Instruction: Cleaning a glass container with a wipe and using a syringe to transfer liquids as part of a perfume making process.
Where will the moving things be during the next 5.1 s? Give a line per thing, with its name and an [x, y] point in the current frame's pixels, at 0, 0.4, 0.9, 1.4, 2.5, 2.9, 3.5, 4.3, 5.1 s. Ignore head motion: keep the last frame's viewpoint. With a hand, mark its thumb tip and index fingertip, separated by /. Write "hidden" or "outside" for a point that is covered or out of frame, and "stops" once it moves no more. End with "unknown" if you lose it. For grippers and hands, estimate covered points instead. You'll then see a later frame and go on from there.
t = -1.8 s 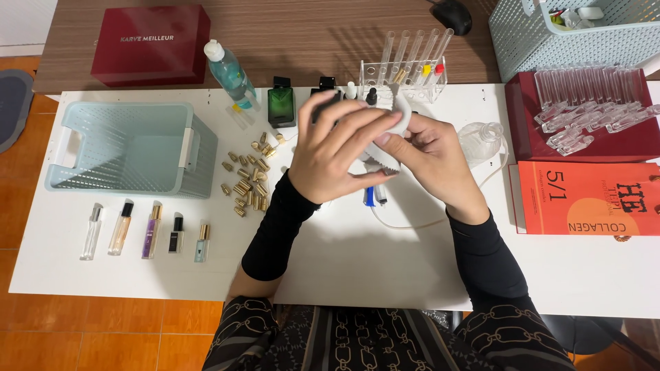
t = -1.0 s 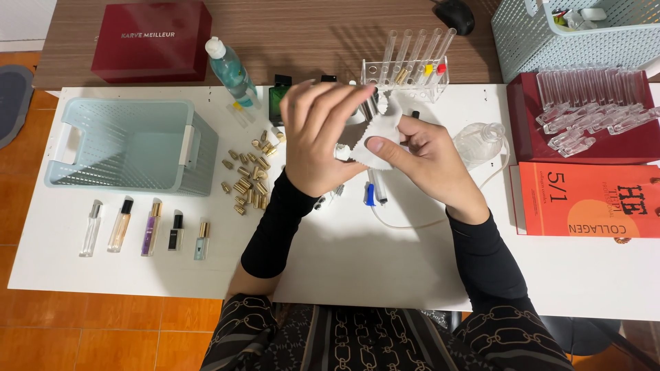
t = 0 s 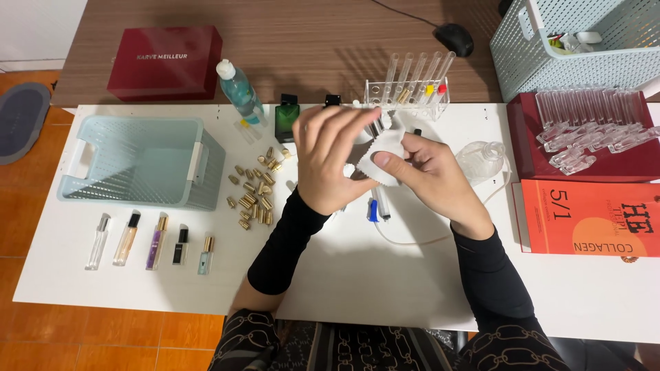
white cleaning wipe: [385, 155] [384, 152] [392, 152] [388, 153] [389, 154] [388, 151] [388, 156] [391, 149] [400, 149]
left hand: [383, 161]/[373, 108] [385, 165]/[367, 105] [394, 178]/[382, 117] [392, 175]/[379, 117] [393, 180]/[383, 120] [391, 178]/[382, 120] [392, 171]/[379, 117] [392, 170]/[380, 121] [396, 189]/[372, 125]
right hand: [382, 160]/[380, 161] [388, 159]/[392, 164] [388, 155]/[387, 157] [388, 160]/[388, 161] [384, 160]/[377, 154] [386, 159]/[384, 160] [379, 166]/[377, 145] [379, 169]/[376, 148] [407, 146]/[387, 144]

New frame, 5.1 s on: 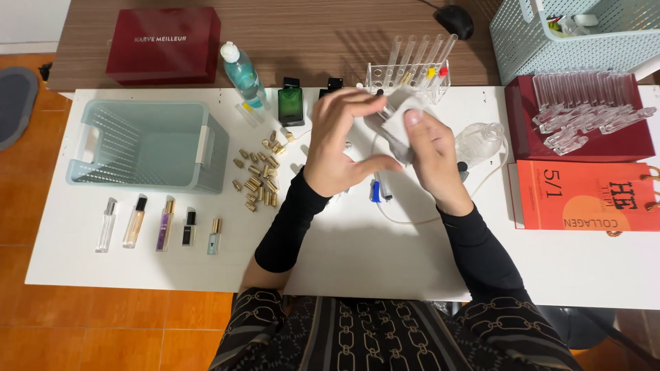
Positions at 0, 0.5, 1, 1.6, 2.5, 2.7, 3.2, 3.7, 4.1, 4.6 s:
clear glass perfume bottle with silver cap: [390, 124] [392, 189] [198, 133] [111, 109] [119, 116] [119, 115] [128, 115] [141, 115] stops
white cleaning wipe: [402, 124] [414, 186] [419, 224] [429, 231] [429, 226] [426, 222] [523, 203] [608, 177] [582, 189] [582, 189]
plastic syringe: [385, 185] [385, 185] [385, 185] [385, 185] [385, 185] [385, 185] [385, 185] [385, 185] [379, 159] [398, 162]
clear tubing with blue clamp: [375, 193] [375, 193] [375, 193] [375, 193] [375, 193] [375, 193] [375, 193] [375, 193] [375, 193] [372, 170]
left hand: [399, 162]/[376, 98] [386, 193]/[378, 169] unknown
right hand: [410, 119]/[390, 119] [430, 149]/[411, 158] [438, 194]/[422, 201] [450, 204]/[434, 207] [454, 204]/[438, 207] [453, 204]/[436, 206] [523, 214]/[517, 206] [576, 203]/[594, 197] [385, 174]/[394, 166] [400, 173]/[405, 159]

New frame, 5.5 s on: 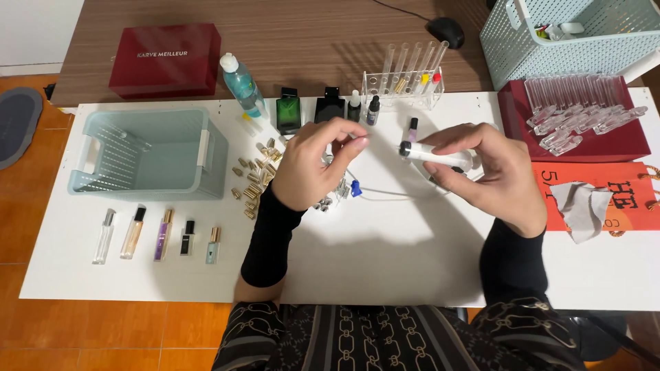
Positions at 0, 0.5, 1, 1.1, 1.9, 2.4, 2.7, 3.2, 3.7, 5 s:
plastic syringe: [437, 156] [431, 141] [421, 147] [418, 151] [410, 155] [410, 167] [498, 153] [548, 148] [564, 139] [423, 165]
clear tubing with blue clamp: [356, 189] [350, 184] [349, 179] [350, 181] [350, 176] [356, 176] [359, 162] [373, 164] [393, 141] [367, 122]
left hand: [364, 144]/[362, 136] [361, 142]/[362, 133] [366, 142]/[365, 134] [368, 143]/[366, 134] [362, 136]/[363, 138] [357, 141]/[367, 142] [373, 147]/[382, 140] [388, 156]/[394, 162] [401, 175]/[390, 131] [396, 131]/[424, 153]
right hand: [429, 168]/[442, 151] [424, 152]/[421, 130] [413, 154]/[419, 132] [411, 155]/[416, 134] [403, 160]/[409, 141] [404, 171]/[411, 150] [483, 147]/[498, 137] [542, 147]/[556, 138] [565, 150]/[576, 143] [430, 215]/[427, 224]

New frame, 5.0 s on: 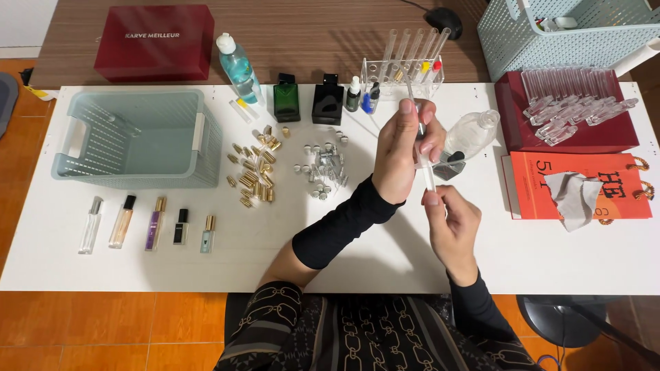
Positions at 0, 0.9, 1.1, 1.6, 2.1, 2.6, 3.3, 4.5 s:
plastic syringe: [421, 149] [427, 151] [441, 150] [494, 153] [567, 98] [557, 95] [536, 102] [544, 142]
clear tubing with blue clamp: [368, 104] [376, 104] [377, 105] [382, 118] [417, 201] [413, 201] [411, 198] [399, 208]
left hand: [403, 103]/[428, 127] [406, 95]/[433, 120] [416, 97]/[448, 117] [438, 123]/[478, 132] [439, 121]/[447, 91] [446, 120]/[447, 120] [451, 123]/[450, 125] [454, 155]/[450, 167]
right hand: [430, 193]/[426, 202] [439, 205]/[434, 213] [452, 206]/[450, 212] [489, 171]/[481, 139] [642, 103]/[601, 69] outside/[554, 123] [628, 82]/[557, 116] [653, 120]/[560, 153]

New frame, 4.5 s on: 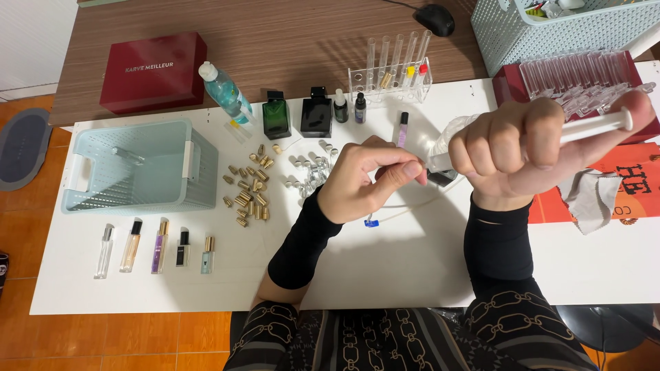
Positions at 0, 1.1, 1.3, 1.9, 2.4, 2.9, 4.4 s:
plastic syringe: [526, 142] [377, 179] [375, 178] [389, 170] [390, 167] [397, 159] [598, 88]
clear tubing with blue clamp: [371, 223] [362, 173] [360, 169] [354, 162] [305, 156] [306, 163] [370, 188]
left hand: [419, 167]/[419, 179] [187, 104]/[207, 97] [169, 113]/[187, 100] [348, 165]/[344, 149] [326, 138]/[330, 128] [336, 140]/[340, 130] [367, 170]/[380, 163]
right hand: [649, 111]/[542, 155] [365, 202]/[357, 166] [367, 197]/[360, 175] [380, 181]/[369, 166] [383, 180]/[367, 163] [362, 165]/[362, 142] outside/[648, 144]

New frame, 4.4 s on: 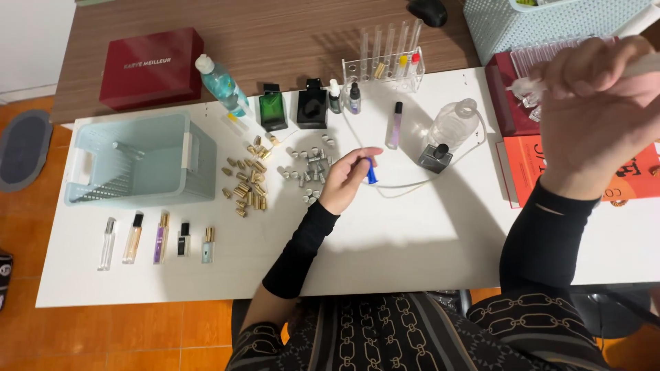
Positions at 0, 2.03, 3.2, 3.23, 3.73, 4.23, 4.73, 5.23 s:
plastic syringe: [598, 74] hidden [637, 68] [636, 69] [658, 96] [580, 110] [422, 138] [525, 68]
empty clear glass vial: hidden hidden [621, 71] [619, 74] [640, 91] [559, 103] [396, 127] [384, 116]
left hand: [368, 162]/[381, 155] [373, 159]/[373, 144] [370, 120]/[376, 101] [368, 116]/[373, 97] [327, 94]/[326, 67] [385, 124]/[383, 91] [389, 138]/[395, 95] [388, 131]/[386, 104]

